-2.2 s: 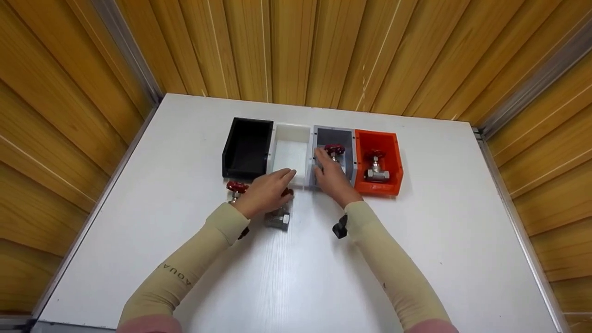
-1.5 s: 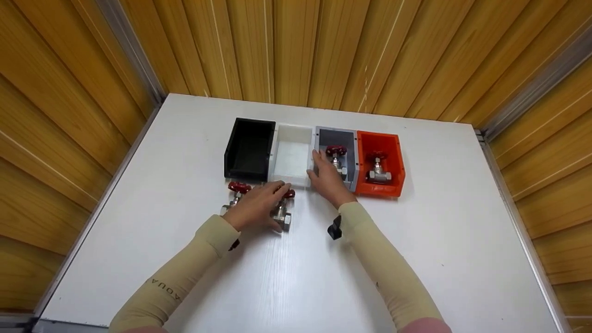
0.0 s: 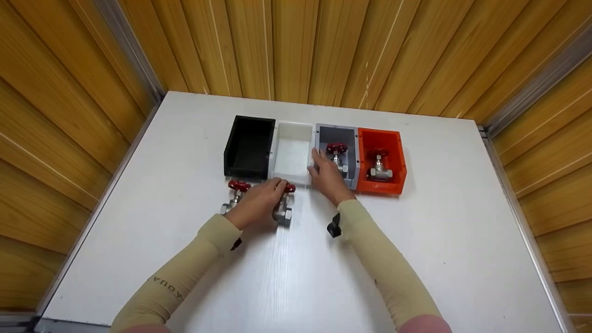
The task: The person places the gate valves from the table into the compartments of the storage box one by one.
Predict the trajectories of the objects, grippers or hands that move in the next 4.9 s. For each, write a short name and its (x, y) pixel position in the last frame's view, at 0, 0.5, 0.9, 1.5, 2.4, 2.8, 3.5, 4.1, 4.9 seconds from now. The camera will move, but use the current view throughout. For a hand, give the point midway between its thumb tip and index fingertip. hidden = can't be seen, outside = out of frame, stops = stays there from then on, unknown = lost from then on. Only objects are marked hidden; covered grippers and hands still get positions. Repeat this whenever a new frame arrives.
silver gate valve with red handwheel: (282, 205) (284, 198) (285, 193) (287, 184) (290, 173) (292, 166) (295, 159) (296, 156) (299, 155)
left hand: (285, 201) (288, 194) (290, 191) (292, 184) (295, 174) (299, 169) (299, 159) stops

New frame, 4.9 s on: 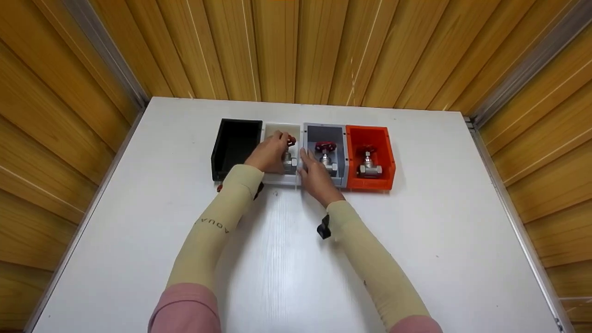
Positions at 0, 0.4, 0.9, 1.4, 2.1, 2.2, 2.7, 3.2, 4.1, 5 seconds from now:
left hand: (291, 156) (290, 156) (291, 154) (292, 153) (287, 155) (286, 154) (283, 154) (271, 157) (256, 169) (244, 182)
right hand: (304, 161) (304, 161) (304, 161) (304, 161) (302, 158) (302, 156) (293, 153) (285, 153) (273, 157) (263, 164)

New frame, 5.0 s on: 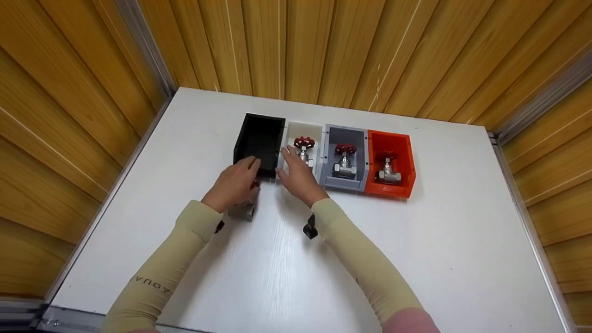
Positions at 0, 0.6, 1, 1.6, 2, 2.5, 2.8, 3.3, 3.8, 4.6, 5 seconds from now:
silver gate valve with red handwheel: (248, 203) (248, 203) (248, 203) (246, 202) (245, 201) (245, 200) (246, 196) (249, 189) (251, 181) (256, 169) (260, 161)
left hand: (264, 177) (260, 198) (256, 202) (254, 200) (254, 199) (252, 196) (253, 193) (255, 184) (259, 178) (264, 163) (268, 153)

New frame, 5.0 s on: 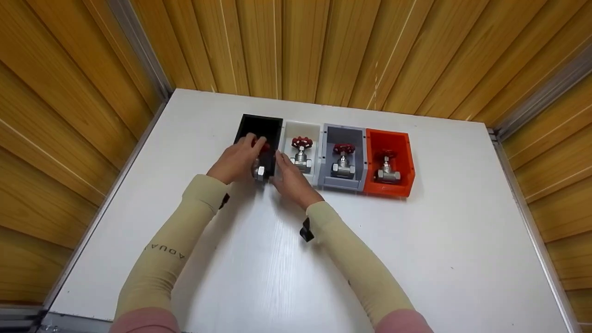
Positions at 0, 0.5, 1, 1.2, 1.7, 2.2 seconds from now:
silver gate valve with red handwheel: (257, 163) (260, 152) (261, 150) stops

